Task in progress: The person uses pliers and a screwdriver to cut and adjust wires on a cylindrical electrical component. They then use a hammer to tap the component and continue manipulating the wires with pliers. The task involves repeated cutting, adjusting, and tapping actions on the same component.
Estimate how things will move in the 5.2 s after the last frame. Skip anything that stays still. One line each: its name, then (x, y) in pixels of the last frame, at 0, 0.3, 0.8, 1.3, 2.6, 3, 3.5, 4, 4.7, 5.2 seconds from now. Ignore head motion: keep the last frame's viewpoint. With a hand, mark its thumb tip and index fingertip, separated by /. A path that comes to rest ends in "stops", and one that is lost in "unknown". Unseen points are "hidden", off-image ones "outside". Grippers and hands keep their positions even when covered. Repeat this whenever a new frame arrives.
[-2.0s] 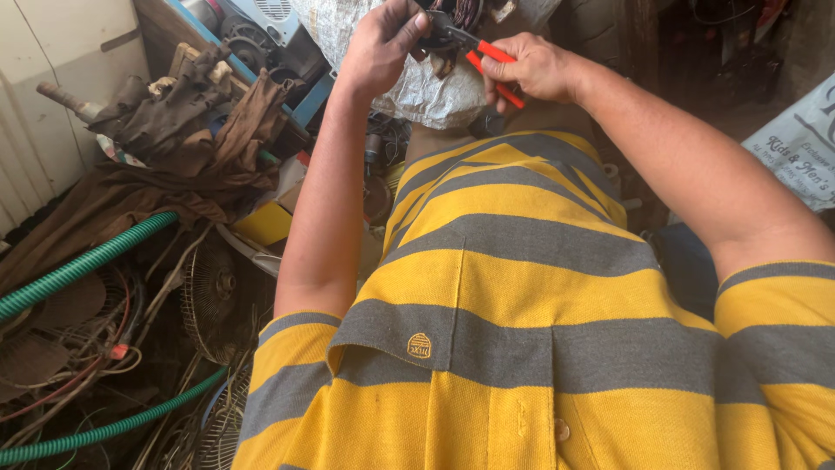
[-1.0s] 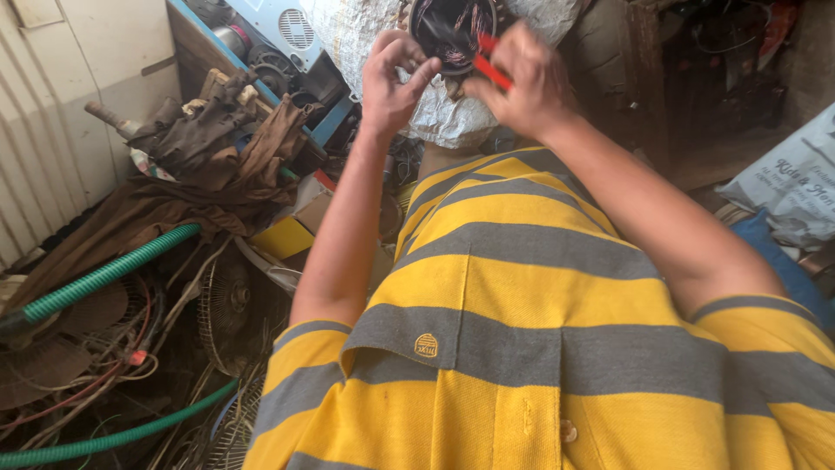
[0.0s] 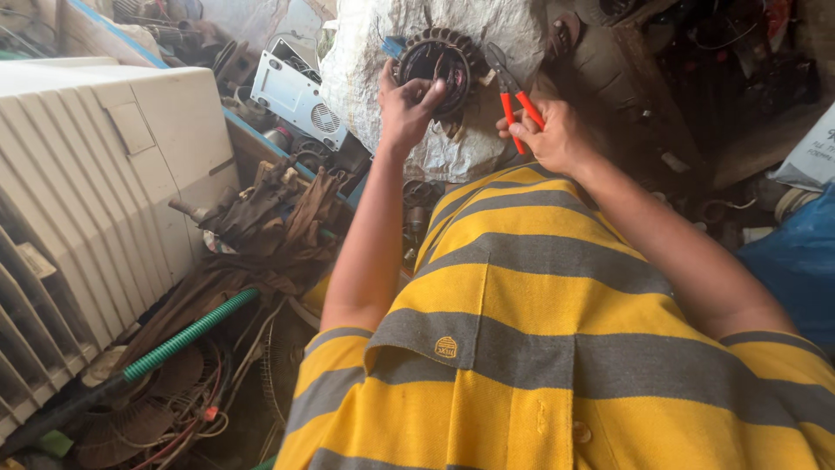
red-handled pliers: (510, 91) (491, 99) (491, 88) (495, 65) (492, 78) (499, 70) (490, 74) (519, 21) (496, 81) (491, 66)
cylindrical finned motor stator with wires: (436, 74) (436, 70) (440, 69) (452, 65) (448, 67) (452, 66) (447, 64) stops
left hand: (443, 80)/(434, 87) (458, 90)/(438, 87) (459, 77)/(452, 72) (451, 46)/(449, 50) (445, 82)/(403, 52) (449, 78)/(450, 82) (451, 72)/(449, 77) (465, 91)/(452, 80) (461, 82)/(425, 44) (460, 75)/(405, 27)
right hand: (513, 125)/(524, 131) (510, 141)/(492, 125) (520, 120)/(491, 106) (496, 83)/(494, 89) (497, 86)/(512, 107) (505, 87)/(505, 75) (492, 88)/(502, 100) (502, 63)/(518, 59) (517, 101)/(519, 100) (513, 89)/(511, 84)

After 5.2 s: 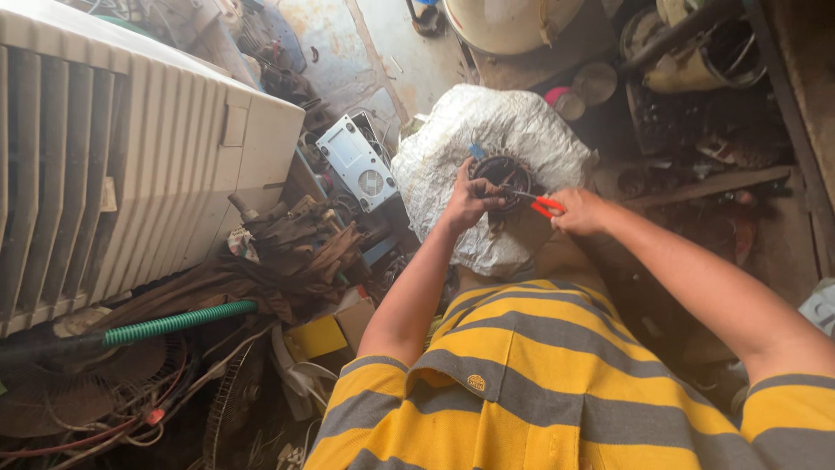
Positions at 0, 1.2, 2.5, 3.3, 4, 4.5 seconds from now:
red-handled pliers: (536, 201) (507, 157) (560, 183) (451, 114) (569, 202) (561, 231)
left hand: (510, 198)/(479, 149) (500, 175)/(493, 172) (517, 197)/(503, 193) (521, 210)/(500, 205) (506, 215)/(496, 205) (502, 202)/(491, 200)
right hand: (549, 224)/(548, 220) (504, 177)/(516, 160) (540, 202)/(543, 201) (437, 132)/(450, 117) (559, 228)/(555, 226) (555, 260)/(548, 256)

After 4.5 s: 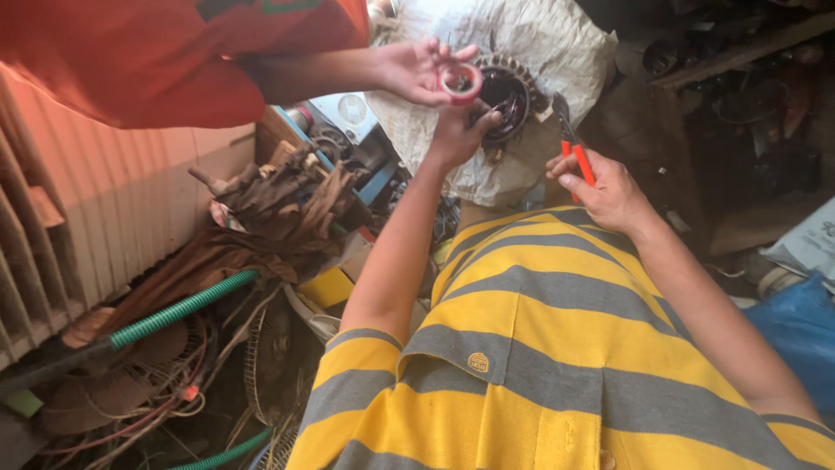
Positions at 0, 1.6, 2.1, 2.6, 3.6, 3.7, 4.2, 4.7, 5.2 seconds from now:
red-handled pliers: (571, 144) hidden hidden hidden (554, 128) (548, 128) (523, 132) (518, 139) (515, 145)
left hand: (500, 114)/(486, 113) (483, 93)/(464, 94) (499, 107)/(483, 95) (505, 88)/(484, 77) (495, 96)/(456, 63) (499, 92)/(469, 54) (492, 120)/(485, 101) (481, 96)/(449, 77) (477, 96)/(484, 93)

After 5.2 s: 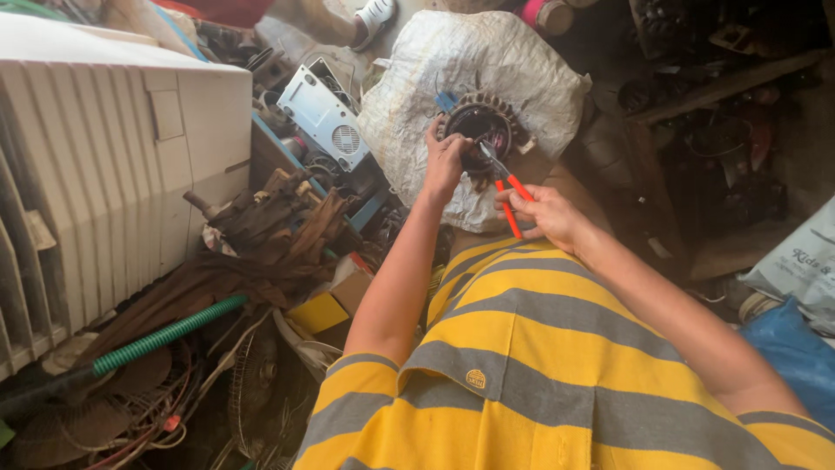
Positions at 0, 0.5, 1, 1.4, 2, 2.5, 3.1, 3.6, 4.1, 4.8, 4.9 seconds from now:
red-handled pliers: (505, 180) (502, 175) (508, 161) (506, 162) (510, 166) (537, 162) (464, 98) (532, 82) (575, 153) (527, 181) (521, 177)
left hand: (469, 134)/(475, 131) (469, 131)/(471, 125) (471, 121)/(471, 117) (471, 126)/(442, 101) (481, 133)/(471, 125) (481, 148)/(468, 146) (467, 135)/(464, 127) (501, 160)/(477, 144) (478, 133)/(464, 128) (477, 143)/(436, 108) (479, 139)/(445, 107)
right hand: (513, 196)/(499, 199) (508, 190)/(495, 192) (517, 169)/(514, 185) (515, 168)/(511, 188) (512, 183)/(515, 191) (543, 176)/(550, 176) (473, 134)/(484, 110) (508, 115)/(529, 108) (567, 184)/(567, 179) (530, 201)/(520, 190) (523, 195)/(513, 184)

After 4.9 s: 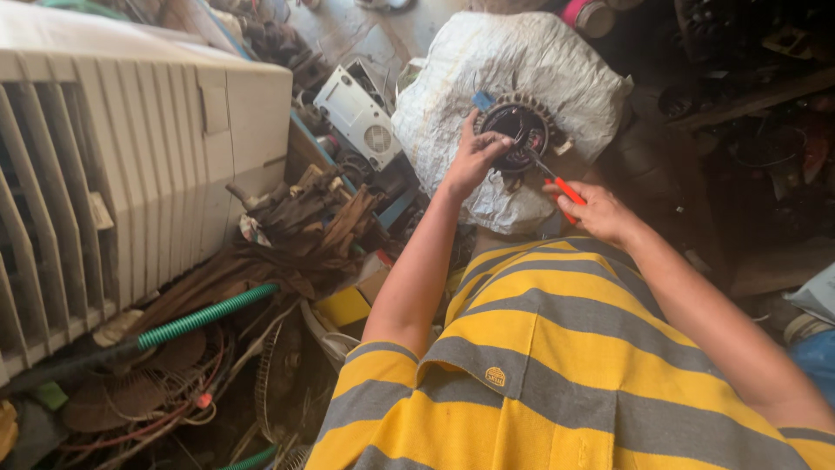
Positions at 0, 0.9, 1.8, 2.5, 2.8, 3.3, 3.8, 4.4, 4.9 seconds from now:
red-handled pliers: (556, 180) (548, 164) (553, 176) (562, 190) (561, 193) (564, 184) (567, 194) (556, 186) (564, 181)
cylindrical finned motor stator with wires: (514, 133) (511, 131) (517, 137) (521, 144) (521, 144) (521, 141) (525, 141) (527, 145) (529, 150)
left hand: (514, 140)/(482, 108) (514, 135)/(469, 103) (515, 152)/(476, 110) (515, 166)/(509, 170) (511, 167)/(507, 171) (520, 172)/(517, 163) (515, 161)/(518, 165) (519, 158)/(523, 166) (520, 150)/(517, 165)
right hand: (558, 199)/(547, 188) (545, 178)/(540, 182) (554, 193)/(559, 202) (576, 234)/(570, 226) (566, 235)/(573, 217) (569, 202)/(571, 202) (572, 209)/(566, 212) (562, 203)/(555, 206) (572, 190)/(570, 204)

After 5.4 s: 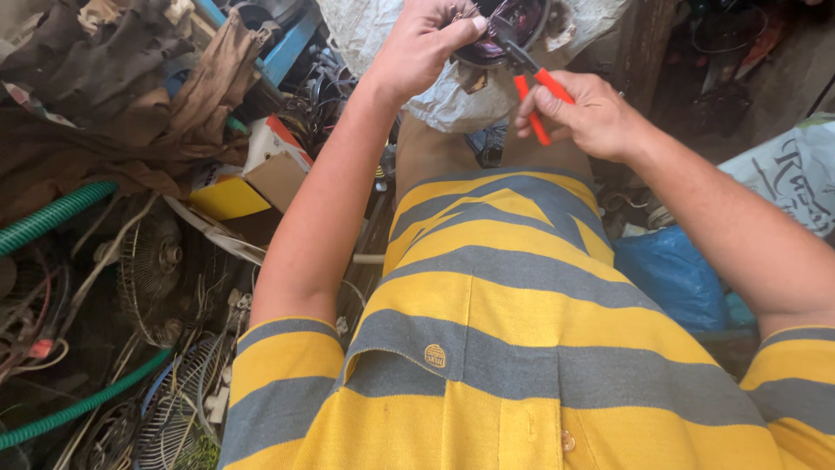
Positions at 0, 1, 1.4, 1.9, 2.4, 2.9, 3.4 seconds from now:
red-handled pliers: (531, 76) (536, 74) (533, 70) (525, 70) (505, 77) (504, 70) (544, 51)
cylindrical finned motor stator with wires: (502, 18) (499, 15) outside outside (481, 4) outside outside
left hand: (483, 25)/(476, 47) (479, 26)/(472, 39) (481, 24)/(474, 26) (466, 27)/(464, 31) (465, 23)/(463, 34) (457, 15)/(453, 25) (485, 20)/outside
right hand: (539, 95)/(530, 113) (542, 96)/(526, 103) (539, 91)/(521, 100) (527, 101)/(523, 99) (505, 103)/(497, 114) (504, 90)/(499, 106) (538, 72)/(533, 72)

